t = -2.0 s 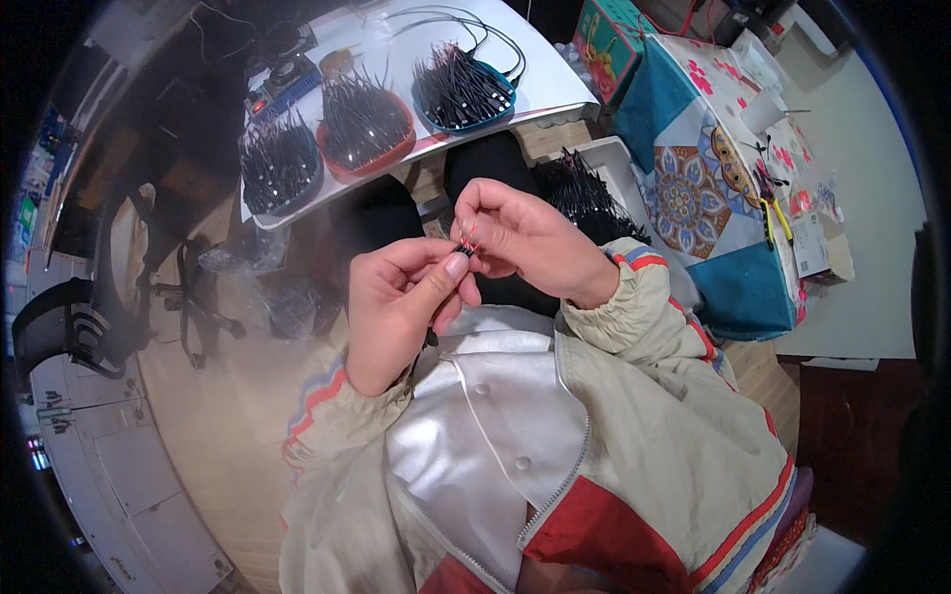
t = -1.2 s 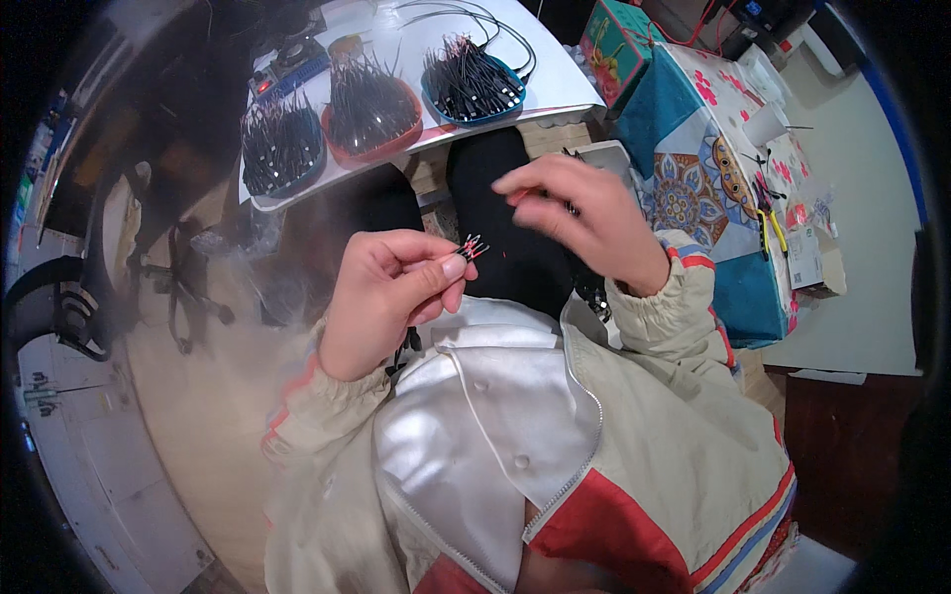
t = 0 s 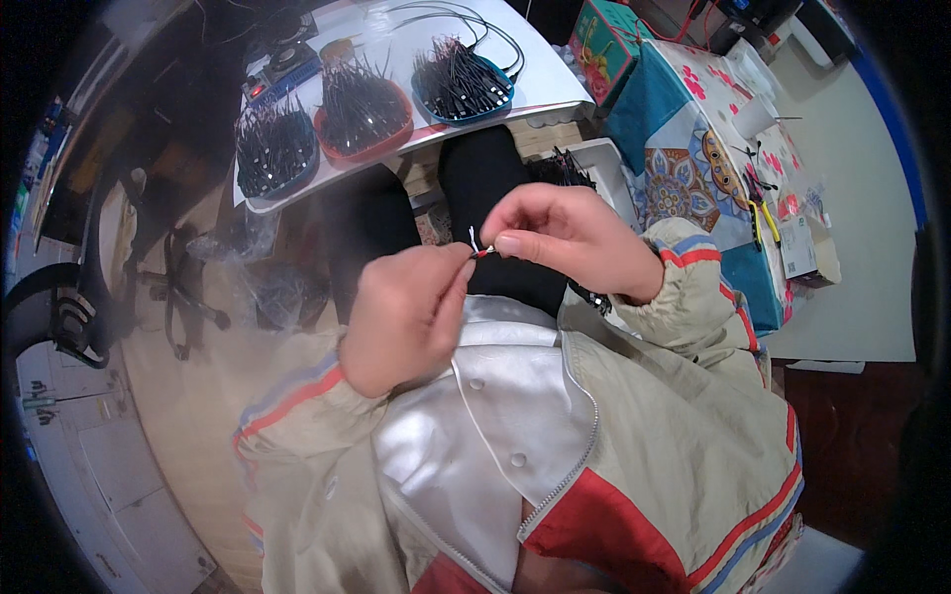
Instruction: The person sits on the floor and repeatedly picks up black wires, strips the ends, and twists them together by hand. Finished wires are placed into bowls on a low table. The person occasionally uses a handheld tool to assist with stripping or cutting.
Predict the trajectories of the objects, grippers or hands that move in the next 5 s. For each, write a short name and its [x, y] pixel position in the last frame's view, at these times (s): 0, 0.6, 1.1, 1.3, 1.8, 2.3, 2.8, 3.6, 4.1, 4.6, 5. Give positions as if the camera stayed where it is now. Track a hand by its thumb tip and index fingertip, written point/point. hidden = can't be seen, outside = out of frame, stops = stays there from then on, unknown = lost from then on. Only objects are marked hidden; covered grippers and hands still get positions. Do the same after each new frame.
bunch of black wires: [474, 255] [486, 247] [467, 216] [474, 221] [483, 213] [458, 163] [458, 163] [475, 167] [464, 153] [479, 177] [439, 157]
left hand: [461, 275]/[467, 249] [460, 282]/[485, 236] [456, 227]/[466, 221] [460, 234]/[467, 222] [475, 215]/[491, 229] [446, 163]/[460, 152] [440, 166]/[460, 162] [455, 166]/[477, 167] [442, 152]/[464, 151] [460, 193]/[470, 173] [429, 156]/[443, 149]
right hand: [495, 251]/[486, 238] [512, 249]/[520, 242] [514, 227]/[504, 191] [500, 226]/[500, 205] [512, 226]/[507, 185] [541, 117]/[543, 106] [506, 170]/[490, 137] [511, 168]/[507, 149] [496, 163]/[490, 125] [492, 160]/[497, 168] [479, 163]/[472, 121]

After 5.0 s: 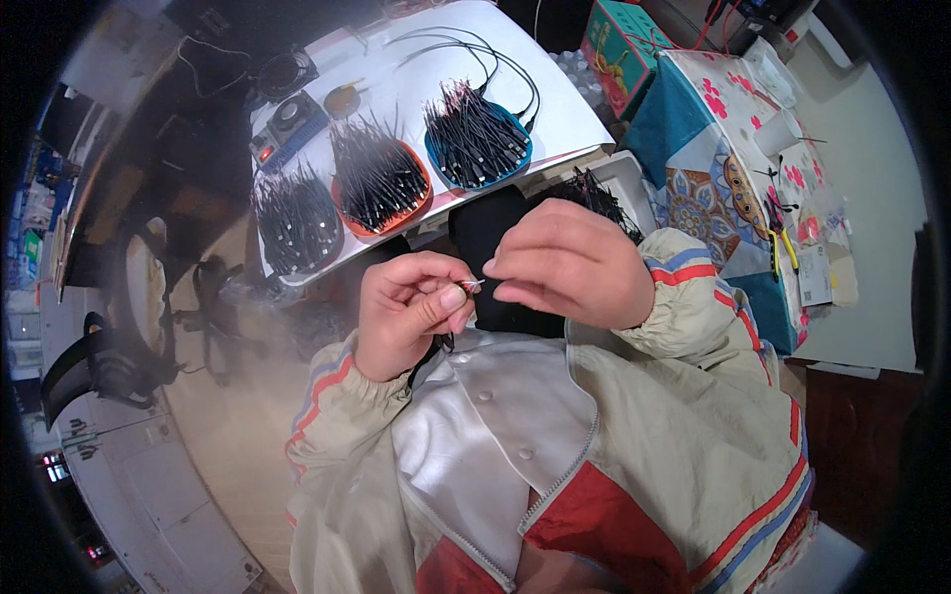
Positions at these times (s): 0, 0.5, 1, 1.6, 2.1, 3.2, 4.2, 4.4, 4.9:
bunch of black wires: [465, 288] [458, 297] [453, 290] [436, 280] [379, 229] [332, 102] [275, 122] stops
left hand: [455, 290]/[468, 277] [447, 296]/[461, 286] [440, 287]/[458, 274] [435, 289]/[442, 273] [367, 248]/[367, 224] [327, 103]/[327, 102] [271, 123]/[271, 120] stops
right hand: [503, 292]/[494, 266] [493, 296]/[485, 278] [470, 284]/[470, 277] [477, 286]/[461, 271] [480, 235]/[477, 217] [477, 267]/[478, 258] stops

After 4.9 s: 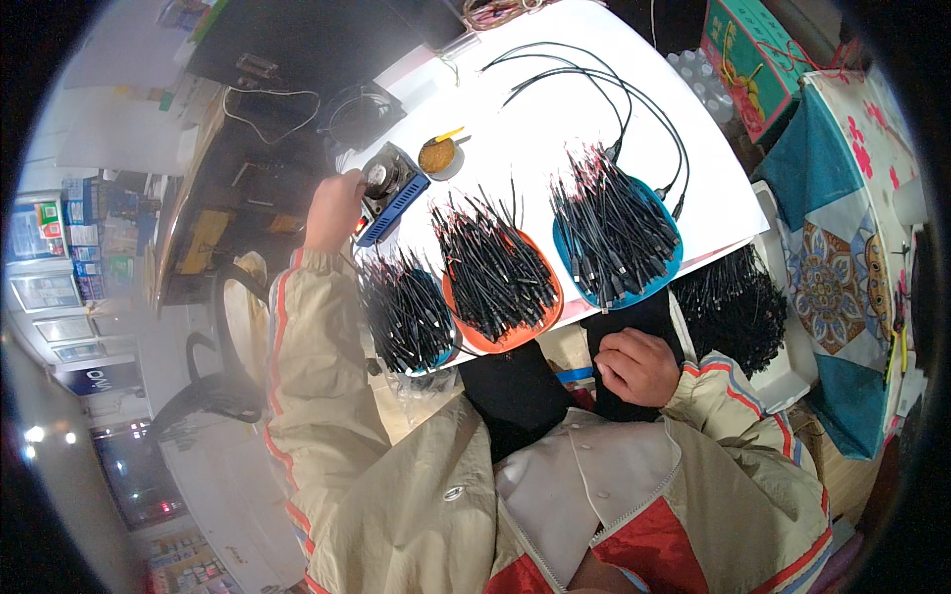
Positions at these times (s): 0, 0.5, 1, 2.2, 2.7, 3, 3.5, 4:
bunch of black wires: [367, 183] [367, 181] [439, 375] hidden hidden hidden hidden hidden
bunch of black wires: hidden hidden hidden hidden hidden hidden [390, 303] [437, 373]
left hand: [361, 186]/[360, 181] [361, 183]/[361, 178] [434, 377]/[422, 374] [508, 394]/[512, 375] [401, 314]/[395, 309] [432, 272]/[420, 280] [377, 293]/[373, 290] [419, 367]/[434, 360]
right hand: [604, 366]/[605, 359] [605, 365]/[606, 359] [579, 373]/[564, 352] [733, 261]/[740, 264] [725, 264]/[723, 259] [520, 278]/[527, 271] [483, 260]/[499, 253] [475, 343]/[478, 329]

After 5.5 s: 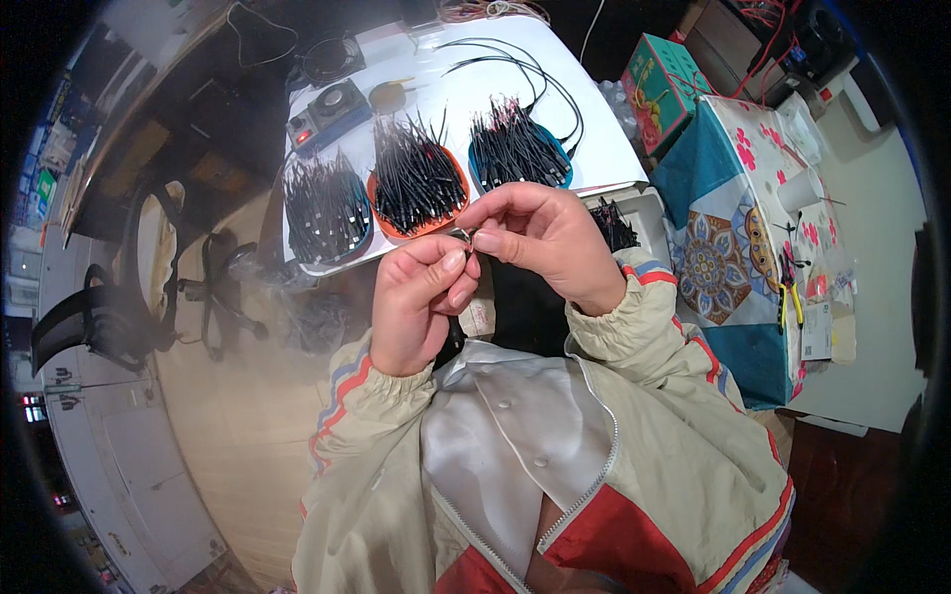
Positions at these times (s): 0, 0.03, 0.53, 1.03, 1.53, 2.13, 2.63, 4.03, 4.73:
bunch of black wires: [464, 245] [465, 243] [475, 247] [454, 231] [450, 210] [491, 214] [498, 215] [518, 248] [452, 213]
left hand: [453, 250]/[470, 265] [455, 250]/[471, 265] [462, 251]/[479, 260] [445, 237]/[460, 233] [444, 210]/[464, 214] [479, 195]/[500, 193] [491, 217]/[509, 218] [512, 259]/[519, 245] [450, 214]/[465, 211]
right hand: [478, 234]/[465, 222] [477, 237]/[465, 221] [491, 239]/[491, 223] [486, 237]/[484, 231] [525, 153]/[535, 158] [504, 238]/[518, 230] [526, 220]/[522, 206] [534, 226]/[521, 234] [544, 80]/[554, 79]

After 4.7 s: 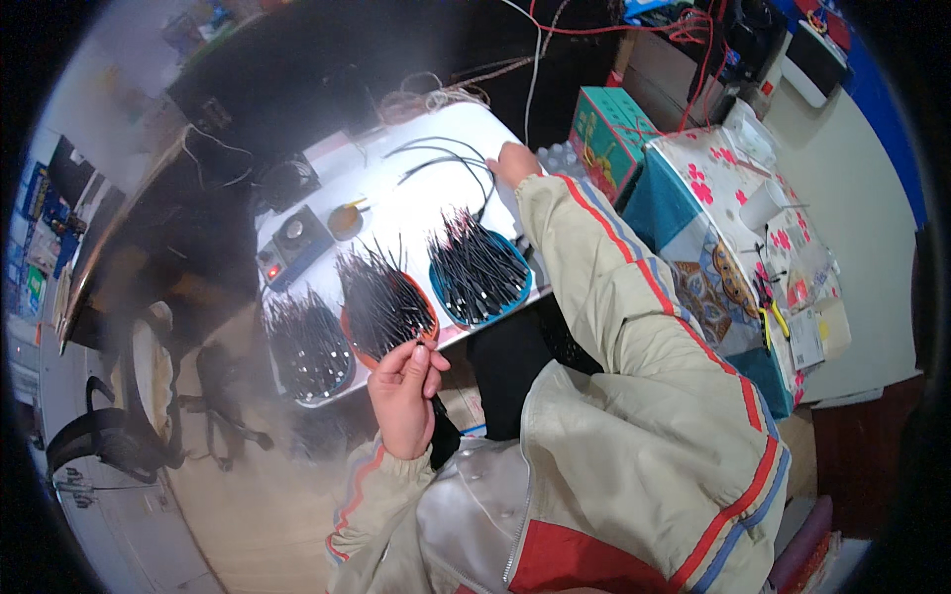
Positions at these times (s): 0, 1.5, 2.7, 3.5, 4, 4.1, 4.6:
bunch of black wires: [422, 346] [383, 423] [422, 418] [459, 436] [472, 453] stops
long black cable: [486, 160] [410, 450] hidden hidden hidden hidden hidden
left hand: [420, 348]/[434, 341] [378, 425]/[396, 412] [420, 422]/[432, 408] [455, 441]/[471, 431] [469, 459]/[486, 452] stops
right hand: [492, 166]/[502, 162] [428, 404]/[422, 390] [440, 412]/[437, 404] [460, 421]/[456, 419] [470, 441]/[464, 442] [472, 441]/[468, 441] [471, 443]/[476, 434]

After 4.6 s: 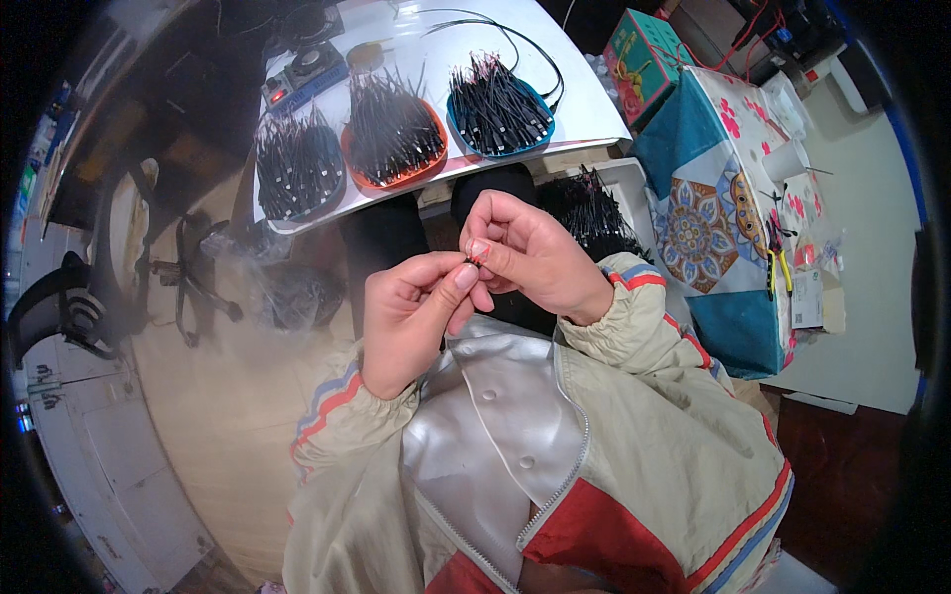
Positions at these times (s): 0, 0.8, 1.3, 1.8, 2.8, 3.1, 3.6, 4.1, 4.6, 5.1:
bunch of black wires: [471, 264] [468, 265] [465, 258] [466, 281] [480, 283] [467, 277] [477, 286] [467, 307] [455, 313] [464, 317]
left hand: [468, 270]/[488, 270] [467, 269]/[483, 271] [465, 260]/[478, 268] [457, 283]/[468, 299] [464, 306]/[480, 277] [462, 292]/[467, 276] [468, 303]/[471, 280] [463, 314]/[474, 313] [446, 314]/[457, 306] [448, 318]/[460, 308]
right hand: [473, 248]/[478, 247] [468, 251]/[482, 247] [469, 234]/[492, 253] [508, 275]/[480, 229] [498, 289]/[498, 280] [503, 277]/[496, 252] [504, 292]/[501, 275] [500, 305]/[480, 272] [498, 253]/[503, 242] [486, 320]/[480, 296]

